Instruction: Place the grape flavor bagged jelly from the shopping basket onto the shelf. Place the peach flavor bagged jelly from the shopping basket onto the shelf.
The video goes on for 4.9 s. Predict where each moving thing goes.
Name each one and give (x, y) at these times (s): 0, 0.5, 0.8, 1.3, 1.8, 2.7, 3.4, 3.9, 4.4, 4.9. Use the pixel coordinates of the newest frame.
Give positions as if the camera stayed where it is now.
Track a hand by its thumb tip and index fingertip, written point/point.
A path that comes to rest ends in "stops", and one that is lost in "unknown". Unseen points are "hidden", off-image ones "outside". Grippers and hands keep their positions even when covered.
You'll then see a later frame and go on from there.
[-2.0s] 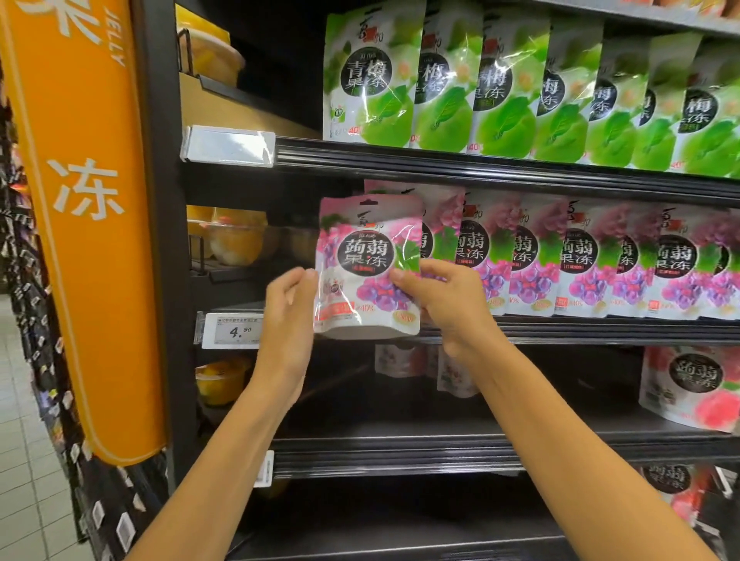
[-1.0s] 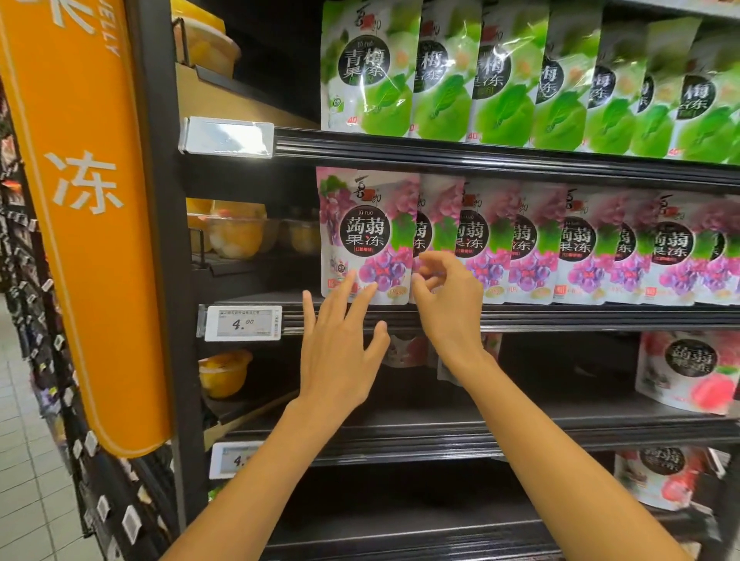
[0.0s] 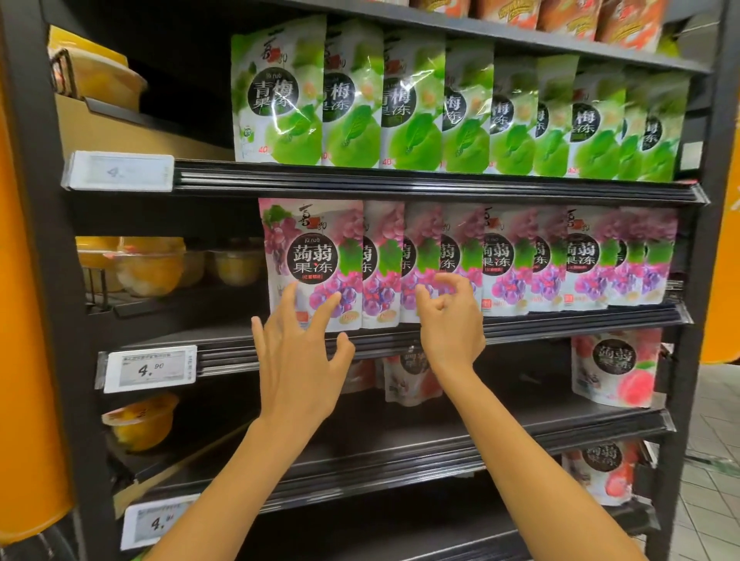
grape jelly pouch: (312, 264) (319, 263) (321, 264) (328, 264) stops
left hand: (345, 332)/(335, 290) (371, 336)/(363, 293) (373, 335)/(364, 291) (384, 334)/(370, 290) (388, 374)/(389, 345) outside outside outside outside outside
right hand: (424, 282)/(433, 279) (449, 283)/(448, 299) (481, 280)/(489, 282) (494, 286)/(491, 291) (475, 326)/(457, 348) outside outside outside outside outside

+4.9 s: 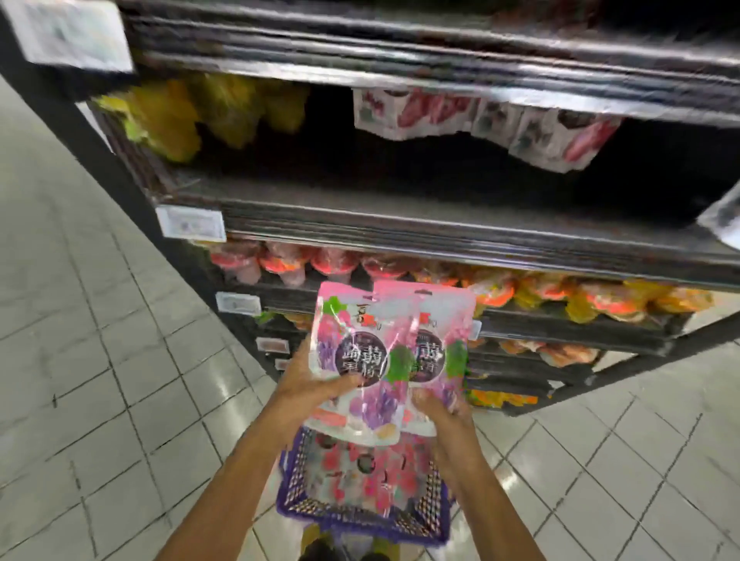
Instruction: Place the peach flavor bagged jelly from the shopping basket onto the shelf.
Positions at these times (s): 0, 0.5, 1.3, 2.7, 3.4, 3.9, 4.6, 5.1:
grape jelly pouch: (437, 350) (437, 148) hidden hidden hidden hidden hidden hidden
grape jelly pouch: (361, 364) (250, 188) hidden hidden hidden hidden hidden hidden
left hand: (365, 378)/(338, 332) (255, 218)/(227, 170) unknown
right hand: (407, 399)/(422, 376) (425, 223)/(441, 179) unknown

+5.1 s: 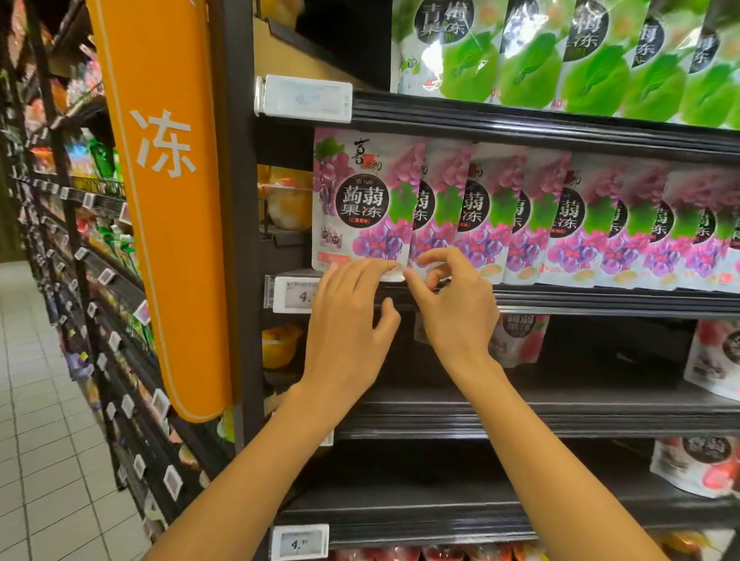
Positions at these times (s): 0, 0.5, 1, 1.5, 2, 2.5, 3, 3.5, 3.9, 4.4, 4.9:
peach jelly pouch: hidden hidden outside outside outside outside outside outside outside outside (728, 355)
peach jelly pouch: hidden outside outside outside outside outside outside (591, 550) (646, 453) (673, 422) (678, 414)
left hand: (388, 298)/(393, 261) (417, 462)/(426, 455) outside outside outside outside outside outside/(578, 534) (694, 482)/(644, 439) (726, 444)/(676, 412) (732, 436)/(680, 405)
right hand: (405, 264)/(419, 260) (487, 472)/(488, 466) outside outside outside outside outside outside outside outside (733, 370)/outside

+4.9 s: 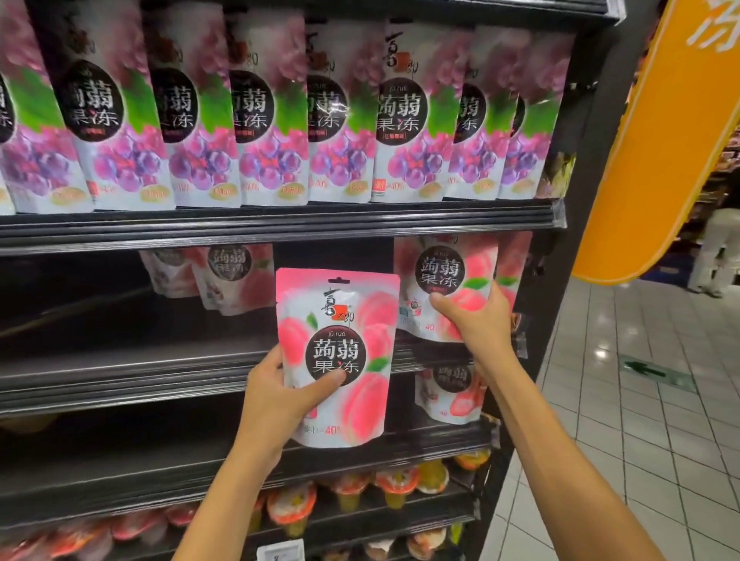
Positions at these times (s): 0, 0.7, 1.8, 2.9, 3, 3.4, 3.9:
peach jelly pouch: (444, 281) (445, 283) (460, 277) stops
peach jelly pouch: (336, 356) (354, 338) (384, 290) (388, 286) (389, 285) (397, 271) (397, 271)
left hand: (348, 381)/(325, 347) (368, 358)/(344, 328) (365, 310)/(337, 283) (378, 343)/(378, 313) (370, 346)/(375, 319) (294, 437)/(309, 425) outside
right hand: (430, 298)/(452, 284) (444, 318)/(464, 305) (404, 298)/(415, 283) (417, 328)/(428, 307) (416, 333)/(426, 312) (361, 428)/(354, 418) outside

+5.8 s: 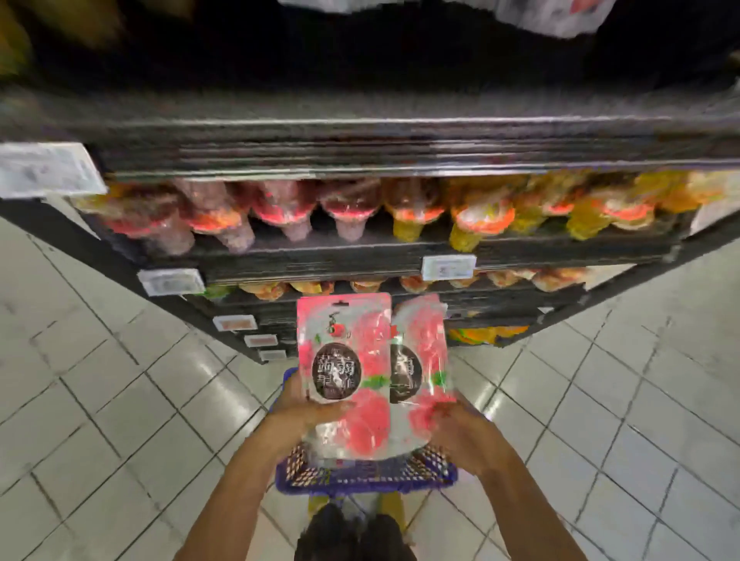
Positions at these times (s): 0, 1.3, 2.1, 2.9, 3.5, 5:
peach jelly pouch: (414, 372) hidden outside outside outside outside
peach jelly pouch: (343, 375) hidden outside outside outside outside

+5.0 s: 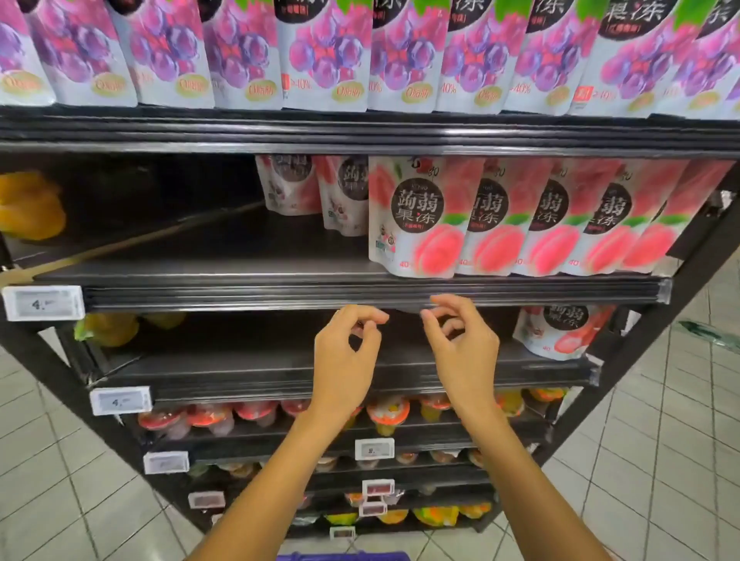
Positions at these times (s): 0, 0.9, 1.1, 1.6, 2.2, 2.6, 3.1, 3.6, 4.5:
peach jelly pouch: hidden outside outside outside outside outside (323, 461) (338, 362) (373, 250)
peach jelly pouch: hidden outside outside outside outside outside (241, 450) (231, 367) (240, 298)
left hand: (370, 324)/(388, 316) outside outside outside outside outside (237, 468)/(240, 450) (209, 404)/(220, 372) (227, 326)/(231, 298)
right hand: (426, 311)/(431, 299) outside outside outside outside outside (317, 493)/(338, 456) (314, 393)/(341, 374) (342, 268)/(388, 248)

